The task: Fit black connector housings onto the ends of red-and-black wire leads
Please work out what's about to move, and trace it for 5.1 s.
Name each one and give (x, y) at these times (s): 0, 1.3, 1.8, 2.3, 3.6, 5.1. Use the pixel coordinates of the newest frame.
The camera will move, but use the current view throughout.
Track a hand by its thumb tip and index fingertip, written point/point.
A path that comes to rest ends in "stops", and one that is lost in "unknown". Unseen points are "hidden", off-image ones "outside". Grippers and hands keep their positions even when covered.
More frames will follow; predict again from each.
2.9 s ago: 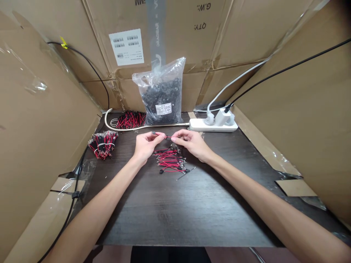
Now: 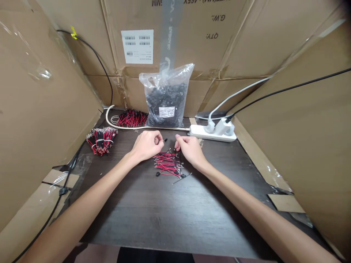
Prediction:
small black connector housing: (166, 140) (163, 139) (160, 133) (161, 135) (164, 140) (166, 138)
black wire lead: hidden hidden (160, 152) (161, 154) (178, 140) (175, 143)
left hand: (161, 141)/(162, 143) (164, 140)/(164, 140) (161, 134)/(161, 131) (161, 136)/(162, 133) (165, 143)/(161, 139) (166, 143)/(164, 136)
right hand: (174, 133)/(175, 149) (172, 143)/(176, 147) (168, 152)/(168, 152) (166, 158)/(161, 157) (173, 140)/(175, 140) (170, 143)/(169, 141)

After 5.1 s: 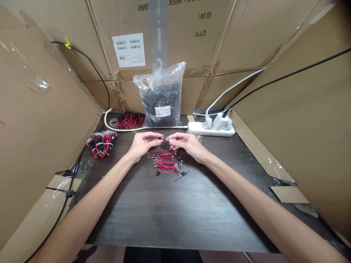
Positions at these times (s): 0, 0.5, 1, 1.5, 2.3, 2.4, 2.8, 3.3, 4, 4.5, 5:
left hand: (164, 143)/(162, 136) (165, 143)/(162, 138) (165, 144)/(163, 138) (164, 144)/(163, 138) (165, 143)/(164, 138) (166, 143)/(164, 138) (166, 144)/(164, 139) (167, 145)/(165, 140) (168, 146)/(165, 140) (168, 146)/(166, 141) (168, 148)/(166, 143)
right hand: (168, 143)/(167, 141) (166, 144)/(165, 143) (166, 144)/(164, 145) (166, 144)/(164, 145) (166, 143)/(165, 145) (166, 143)/(165, 145) (166, 144)/(165, 145) (166, 144)/(166, 143) (166, 144)/(167, 146) stops

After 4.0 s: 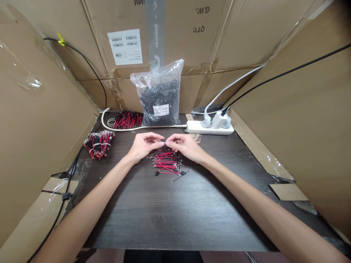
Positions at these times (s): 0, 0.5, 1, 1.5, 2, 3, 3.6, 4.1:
small black connector housing: (163, 140) (164, 141) (164, 143) (164, 144) (160, 137) (155, 133) (156, 133) (152, 131)
black wire lead: (169, 144) (169, 145) (169, 146) (169, 147) (165, 141) (162, 137) (163, 137) (159, 134)
red wire lead: hidden hidden hidden hidden hidden hidden (158, 159) (161, 145)
left hand: (166, 145)/(164, 139) (167, 146)/(165, 141) (167, 148)/(165, 142) (167, 148)/(165, 143) (162, 141)/(159, 135) (156, 136)/(154, 132) (156, 137)/(155, 132) (149, 134)/(150, 128)
right hand: (165, 144)/(166, 145) (165, 144)/(166, 146) (165, 146)/(166, 148) (165, 146)/(166, 149) (163, 146)/(162, 145) (162, 152)/(163, 156) (161, 157)/(162, 159) (165, 145)/(164, 147)

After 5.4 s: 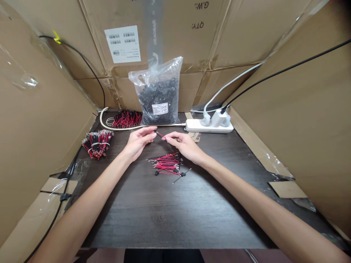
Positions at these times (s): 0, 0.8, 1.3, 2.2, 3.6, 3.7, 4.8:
small black connector housing: (156, 131) (158, 133) (157, 133) (163, 139) (164, 141) (163, 140) (155, 130)
black wire lead: (163, 135) (164, 137) (163, 138) (167, 142) (168, 145) (168, 145) (160, 139)
red wire lead: (165, 138) (165, 139) (164, 140) (169, 142) (170, 144) (169, 144) (160, 139)
left hand: (158, 135)/(156, 128) (159, 138)/(158, 130) (159, 137)/(158, 130) (165, 144)/(163, 138) (165, 146)/(164, 140) (165, 144)/(164, 139) (157, 134)/(154, 128)
right hand: (165, 139)/(161, 140) (164, 139)/(164, 140) (164, 138)/(164, 140) (165, 138)/(167, 142) (165, 141)/(166, 144) (165, 141)/(166, 143) (161, 146)/(163, 149)

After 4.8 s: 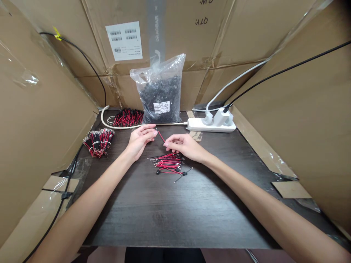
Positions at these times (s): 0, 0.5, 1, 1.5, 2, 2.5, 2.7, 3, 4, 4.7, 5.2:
red wire lead: (162, 137) (162, 137) (162, 134) (160, 133) stops
left hand: (159, 133)/(156, 126) (158, 132)/(152, 129) (167, 138)/(162, 132) (165, 135)/(157, 131) (162, 133)/(156, 129) (165, 135)/(158, 131) (165, 136)/(159, 132) (165, 136)/(160, 133) (165, 136)/(160, 133) (165, 136)/(160, 133) (158, 133)/(156, 130)
right hand: (163, 145)/(164, 148) (164, 143)/(167, 150) (165, 141)/(166, 147) (165, 141)/(166, 147) (166, 140)/(164, 144) (163, 144)/(166, 145) (163, 144)/(166, 145) (163, 144)/(167, 147) (163, 144)/(164, 147) (164, 143)/(164, 147) (170, 132)/(167, 138)

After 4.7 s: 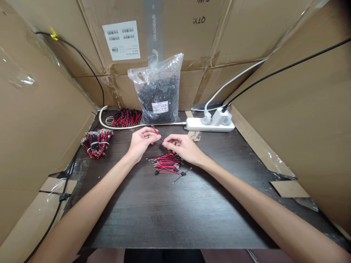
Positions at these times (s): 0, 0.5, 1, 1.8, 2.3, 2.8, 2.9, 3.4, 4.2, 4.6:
small black connector housing: (152, 126) (148, 126) (148, 126) (147, 127) (147, 126) (147, 126) (147, 126) (147, 126) (144, 127) (144, 128)
black wire lead: (159, 135) (154, 134) (150, 135) (151, 135) (151, 135) (151, 135) (151, 135) (151, 134) (146, 132) (147, 132)
red wire lead: (157, 131) (156, 133) (151, 134) (153, 134) (153, 134) (153, 134) (153, 134) (153, 134) (148, 134) (149, 134)
left hand: (163, 137)/(158, 134) (156, 133)/(154, 130) (152, 133)/(153, 128) (153, 134)/(155, 130) (153, 134)/(154, 130) (153, 134)/(155, 130) (153, 134)/(155, 130) (153, 134)/(155, 130) (147, 134)/(149, 130) (149, 133)/(150, 130)
right hand: (163, 143)/(163, 147) (168, 133)/(165, 138) (172, 170)/(171, 162) (167, 164)/(171, 168) (168, 179)/(176, 170) (171, 177)/(173, 169) (171, 175)/(173, 170) (172, 172)/(172, 169) (171, 156)/(173, 158) (171, 158)/(172, 159)

